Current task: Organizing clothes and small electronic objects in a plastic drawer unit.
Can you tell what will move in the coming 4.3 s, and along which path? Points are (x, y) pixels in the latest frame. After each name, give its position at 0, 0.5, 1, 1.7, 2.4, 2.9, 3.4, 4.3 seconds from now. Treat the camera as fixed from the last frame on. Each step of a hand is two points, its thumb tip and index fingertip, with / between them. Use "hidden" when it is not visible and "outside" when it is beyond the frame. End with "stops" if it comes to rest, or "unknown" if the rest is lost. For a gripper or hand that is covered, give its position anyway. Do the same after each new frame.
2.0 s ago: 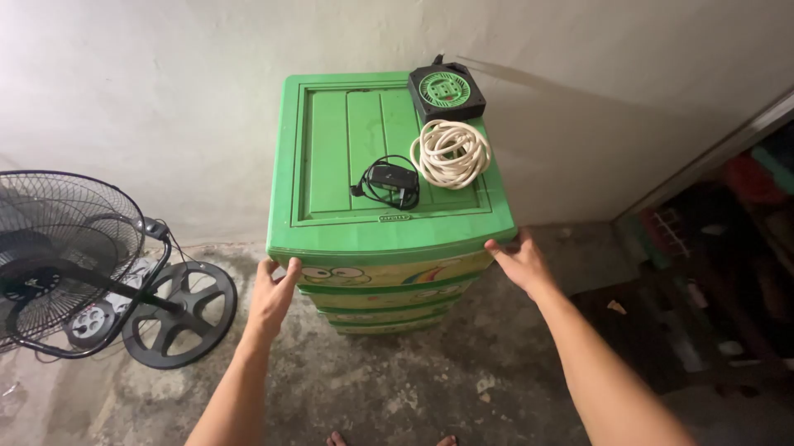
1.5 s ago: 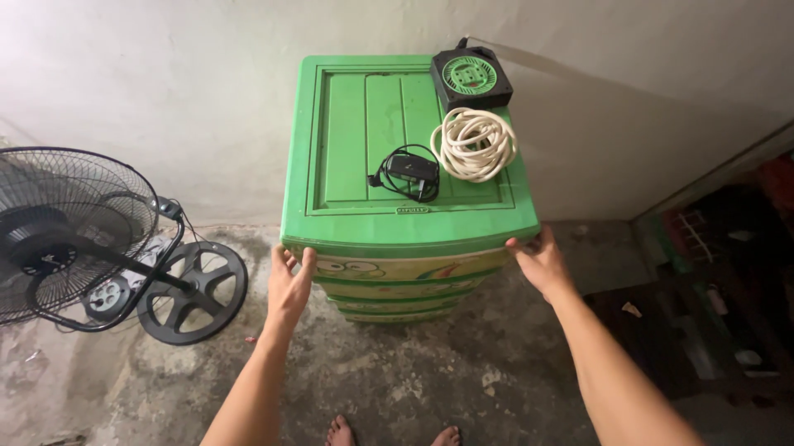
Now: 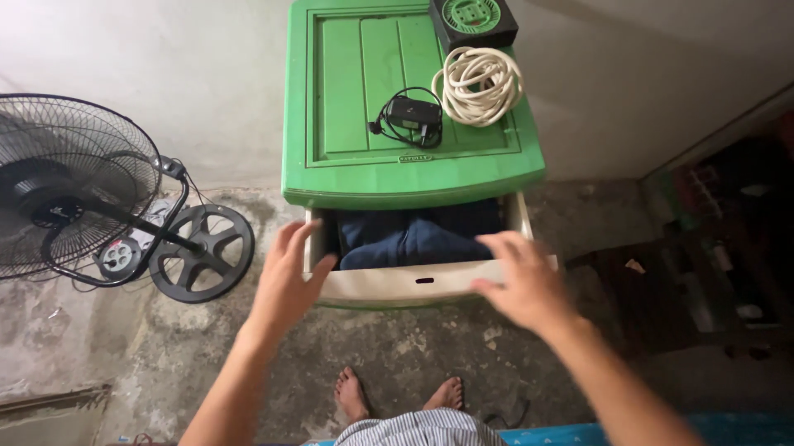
cream plastic drawer with green front: (422, 280) (419, 281) (428, 350) (425, 371) (438, 363) stops
navy blue sweatshirt: (419, 242) (419, 242) (419, 242) (419, 242) (372, 298) (564, 321) outside outside
left hand: (330, 259)/(314, 221) (346, 233)/(368, 195) (336, 235)/(366, 194) (344, 243)/(349, 209) (336, 241)/(338, 252) (465, 342)/(482, 277) outside outside
right hand: (473, 282)/(484, 238) (434, 310)/(424, 254) (460, 368)/(433, 321) (444, 391)/(426, 344) (451, 296)/(463, 291) (747, 375)/(738, 342) outside outside

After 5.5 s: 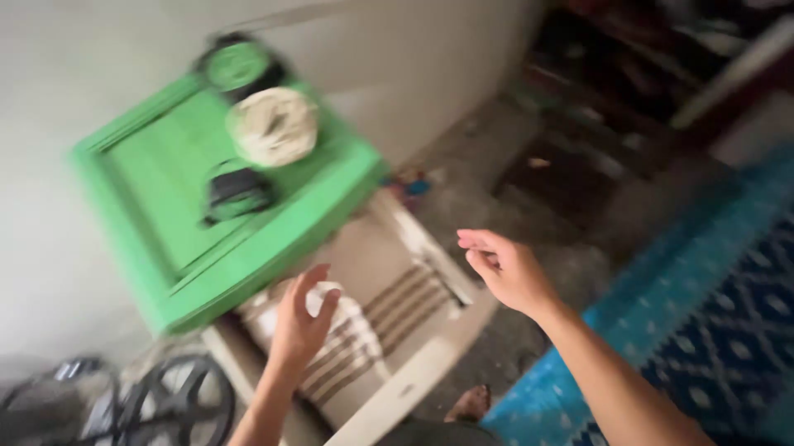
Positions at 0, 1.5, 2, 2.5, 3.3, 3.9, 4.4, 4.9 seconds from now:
beige shirt with patterned stripes: (360, 316) (212, 331) (187, 243) (121, 255) (619, 297) outside outside outside
left hand: (334, 291)/(324, 265) (221, 290)/(200, 239) (362, 336)/(338, 267) (256, 296)/(228, 276) (573, 231)/(553, 173) outside outside (662, 300)/(668, 278)
right hand: (470, 252)/(463, 234) (267, 307)/(248, 242) (140, 58)/outside (267, 65)/outside outside/(767, 247) outside outside outside

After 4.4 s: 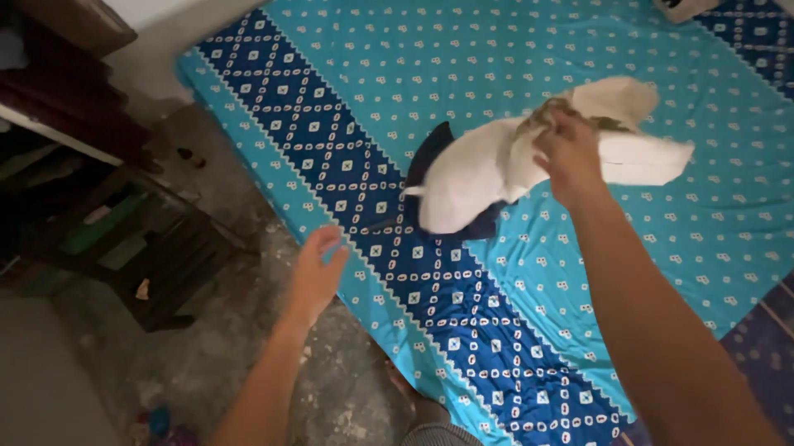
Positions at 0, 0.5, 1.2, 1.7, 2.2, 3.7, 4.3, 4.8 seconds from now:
beige shirt with patterned stripes: (533, 151) (493, 165) stops
left hand: (347, 248)/(336, 230) (195, 402)/(177, 380) outside outside outside unknown
right hand: (552, 128)/(553, 110) (335, 250)/(326, 239) outside outside outside outside outside (255, 410)/(262, 341)

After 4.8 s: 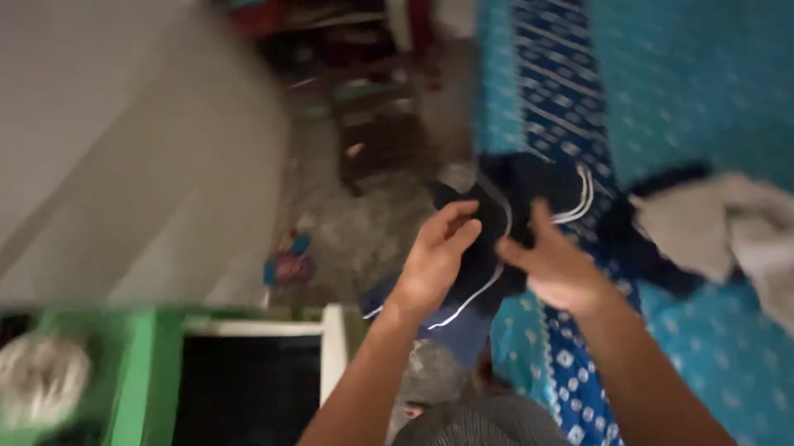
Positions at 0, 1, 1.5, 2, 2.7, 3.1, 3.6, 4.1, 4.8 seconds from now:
navy shirt with white trim: (496, 242) outside (727, 264) stops
plain black garment: (246, 390) (246, 390) (246, 390) (246, 390) (246, 390) (279, 440) outside (181, 431) (240, 434)
left hand: (476, 225)/(479, 208) (631, 222)/(626, 211) (410, 245)/(412, 234) outside outside outside outside outside outside
right hand: (501, 241)/(528, 202) (771, 244)/outside (527, 194)/(519, 177) (264, 388)/(258, 383) (263, 437)/(254, 424) (263, 436)/(265, 430) outside outside (170, 406)/(200, 376)

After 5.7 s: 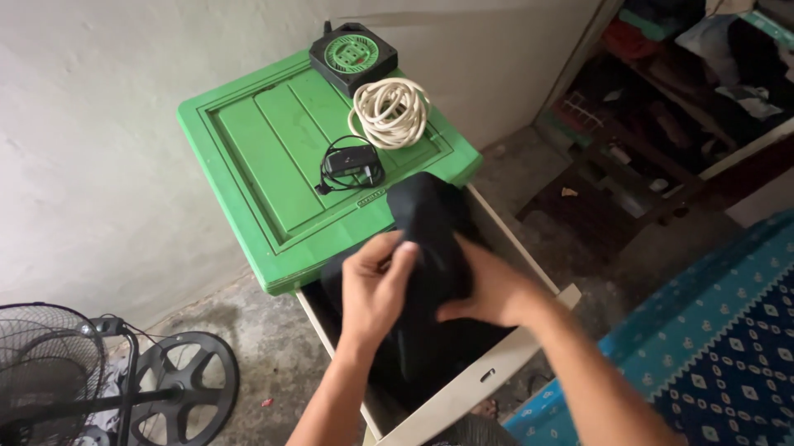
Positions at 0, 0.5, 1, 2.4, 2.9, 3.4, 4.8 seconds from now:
plain black garment: (428, 266) (552, 234) (678, 372) outside stops
black garment with white lettering: hidden (421, 298) (421, 298) (421, 298) (421, 298) (421, 298) (574, 114)
left hand: (409, 242)/(414, 235) (498, 287)/(493, 237) (756, 336)/(768, 331) outside (484, 274)/(479, 255) (411, 339)/(379, 310) (512, 147)/(492, 73)
right hand: (443, 314)/(435, 232) (643, 225)/(623, 210) outside outside (610, 278)/(599, 258) (415, 320)/(424, 280) outside

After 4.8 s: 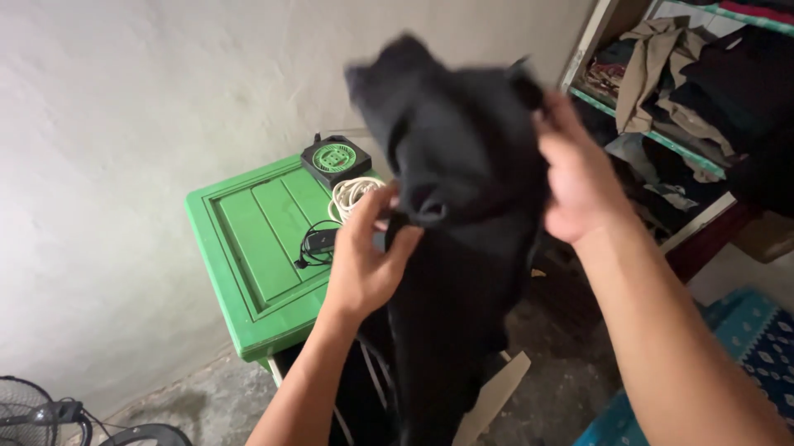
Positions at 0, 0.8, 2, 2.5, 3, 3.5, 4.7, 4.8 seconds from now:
black garment with white lettering: (457, 211) (410, 282) (529, 202) outside outside outside outside outside
left hand: (416, 232)/(400, 185) (361, 214)/(368, 193) (496, 269)/(495, 247) (719, 287)/(725, 262) outside outside (562, 346)/(562, 333) (508, 340)/(506, 330)
right hand: (532, 114)/(523, 81) (454, 296)/(471, 234) (636, 86)/(604, 85) outside outside outside (693, 397)/(684, 385) (614, 354)/(607, 343)

